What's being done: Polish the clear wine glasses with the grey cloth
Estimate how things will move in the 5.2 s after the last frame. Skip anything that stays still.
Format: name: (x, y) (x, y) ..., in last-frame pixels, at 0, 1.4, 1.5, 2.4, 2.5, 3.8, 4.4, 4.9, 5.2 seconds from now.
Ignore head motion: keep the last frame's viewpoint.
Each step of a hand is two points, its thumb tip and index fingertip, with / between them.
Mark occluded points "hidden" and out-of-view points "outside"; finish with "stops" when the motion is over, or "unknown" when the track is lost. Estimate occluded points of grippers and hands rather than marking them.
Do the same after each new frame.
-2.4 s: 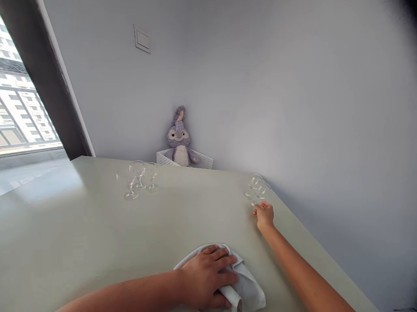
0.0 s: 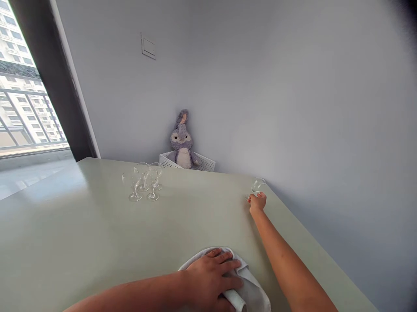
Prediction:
grey cloth: (235, 282) (218, 292) (221, 298) (219, 275) (218, 264) (222, 245) (214, 232) (210, 237) (208, 238)
clear wine glass: (257, 192) (141, 191) stops
left hand: outside/(246, 284) outside/(241, 294) (232, 295)/(235, 290) (181, 278)/(196, 264) (183, 277)/(197, 265) (192, 235)/(199, 236) (177, 222)/(183, 219) (183, 222)/(186, 215) (180, 220)/(185, 218)
right hand: (249, 192)/(254, 190) (150, 206)/(150, 199) (169, 203)/(168, 198) (234, 241)/(226, 243) (230, 224)/(225, 225) (237, 217)/(234, 215) (246, 215)/(240, 212) (237, 226)/(229, 222) (235, 227)/(229, 227)

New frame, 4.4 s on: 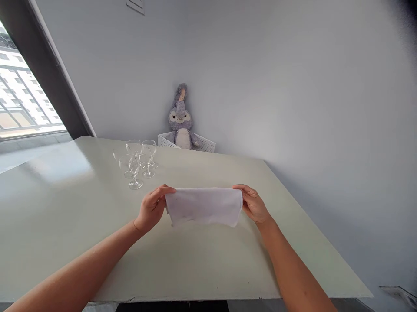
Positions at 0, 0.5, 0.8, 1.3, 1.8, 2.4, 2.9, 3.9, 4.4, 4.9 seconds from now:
grey cloth: (204, 205) (201, 210) (200, 212) (200, 208) (199, 204) (199, 203) (196, 204) (190, 181) (256, 177) (239, 205)
left hand: (166, 195)/(173, 193) (175, 197)/(179, 191) (173, 195)/(179, 194) (176, 192)/(179, 192) (171, 184)/(171, 186) (170, 194)/(170, 192) (172, 188)/(171, 185) (165, 187)/(166, 183) stops
right hand: (238, 191)/(233, 189) (229, 201)/(222, 198) (227, 203)/(222, 203) (229, 200)/(224, 198) (234, 194)/(232, 196) (237, 196)/(237, 198) (229, 199)/(229, 196) (177, 179)/(174, 173) (253, 166)/(249, 171) unknown

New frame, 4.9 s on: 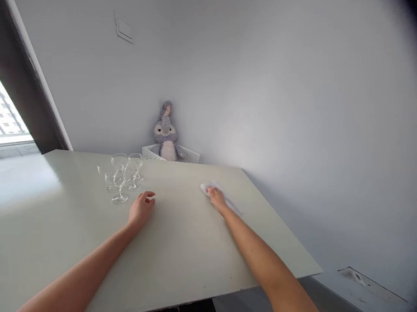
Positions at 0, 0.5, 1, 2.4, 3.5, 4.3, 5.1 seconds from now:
grey cloth: (222, 211) (190, 272) (195, 240) hidden (192, 218) (187, 225) (191, 224)
clear wine glass: (117, 181) (117, 181) (114, 182) (186, 195) (185, 201) (186, 210) (186, 211)
left hand: (153, 199)/(154, 196) (148, 199)/(151, 195) (124, 184)/(98, 183) (186, 203)/(183, 191) (119, 187)/(107, 177) (181, 219)/(185, 211) (188, 211)/(179, 220)

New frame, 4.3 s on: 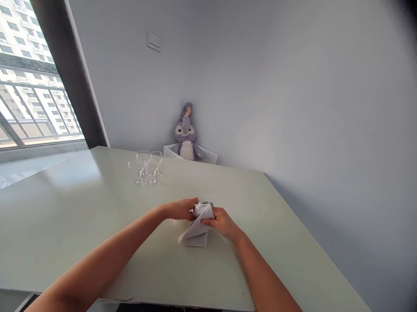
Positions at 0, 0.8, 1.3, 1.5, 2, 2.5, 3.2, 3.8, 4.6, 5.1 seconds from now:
grey cloth: (198, 225) (202, 224) (201, 219) (202, 223) (223, 195) (216, 196) (205, 205) (208, 226) (197, 213) (201, 211)
clear wine glass: (199, 210) (199, 210) (202, 203) (203, 206) (207, 203) (209, 200) (208, 201) (201, 203) (195, 207) (201, 199)
left hand: (193, 218)/(198, 211) (200, 210)/(191, 219) (199, 206)/(200, 202) (198, 209)/(196, 214) (205, 208)/(206, 212) (209, 206)/(207, 218) (207, 203)/(205, 209) (197, 199)/(210, 199) (198, 193)/(196, 192) (204, 200)/(202, 191)
right hand: (202, 222)/(201, 221) (206, 223)/(204, 221) (208, 215)/(205, 212) (209, 220)/(205, 215) (224, 202)/(221, 187) (227, 199)/(217, 191) (210, 203)/(200, 207) (210, 207)/(201, 217) (199, 211)/(202, 200) unknown

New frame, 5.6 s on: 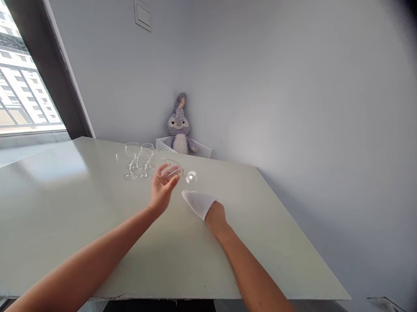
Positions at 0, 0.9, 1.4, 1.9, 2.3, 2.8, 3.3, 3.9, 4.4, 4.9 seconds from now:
grey cloth: (199, 203) (188, 214) (187, 211) (187, 211) (178, 207) (197, 211) (208, 201) (196, 207) (197, 210) (197, 211)
clear wine glass: (145, 161) (145, 161) (145, 161) (145, 161) (145, 161) (145, 161) (187, 184) (193, 198) (194, 196) (193, 193)
clear wine glass: (174, 172) (227, 190) (254, 179) stops
left hand: (178, 177)/(170, 167) (202, 212)/(201, 191) (195, 200)/(198, 191) (182, 187)/(182, 182) (147, 169)/(135, 169) (154, 168)/(144, 164) (190, 193)/(182, 175) (194, 202)/(195, 188) (189, 199)/(194, 189) (192, 203)/(192, 191)
right hand: (198, 205)/(193, 201) (220, 190)/(219, 191) (246, 183)/(246, 186) (231, 189)/(230, 193) (183, 206)/(191, 211) (202, 196)/(202, 196) (213, 191)/(213, 186) (191, 206)/(187, 200) (199, 206)/(195, 198) (203, 196)/(197, 197)

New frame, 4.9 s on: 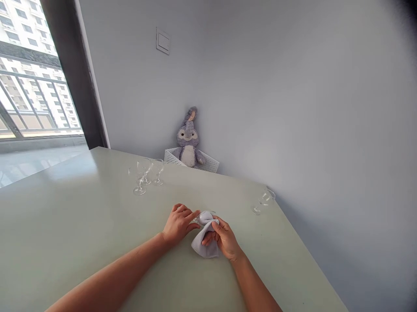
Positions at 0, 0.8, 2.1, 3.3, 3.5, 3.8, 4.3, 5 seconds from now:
grey cloth: (206, 237) (208, 235) (203, 262) (207, 230) (205, 212) (206, 216) (202, 226) (195, 229)
clear wine glass: (202, 218) (204, 222) (203, 244) (201, 230) (203, 207) (209, 207) (201, 213) (189, 207)
left hand: (200, 226)/(200, 213) (201, 231)/(202, 224) (196, 248)/(197, 239) (193, 236)/(196, 224) (195, 216)/(199, 202) (200, 220)/(204, 202) (204, 207)/(201, 202) (192, 207)/(183, 195)
right hand: (213, 222)/(206, 221) (209, 230)/(206, 233) (206, 262)/(200, 256) (215, 211)/(205, 215) (215, 211)/(202, 207) (207, 213)/(196, 209) (210, 216)/(201, 218) (204, 219)/(194, 224)

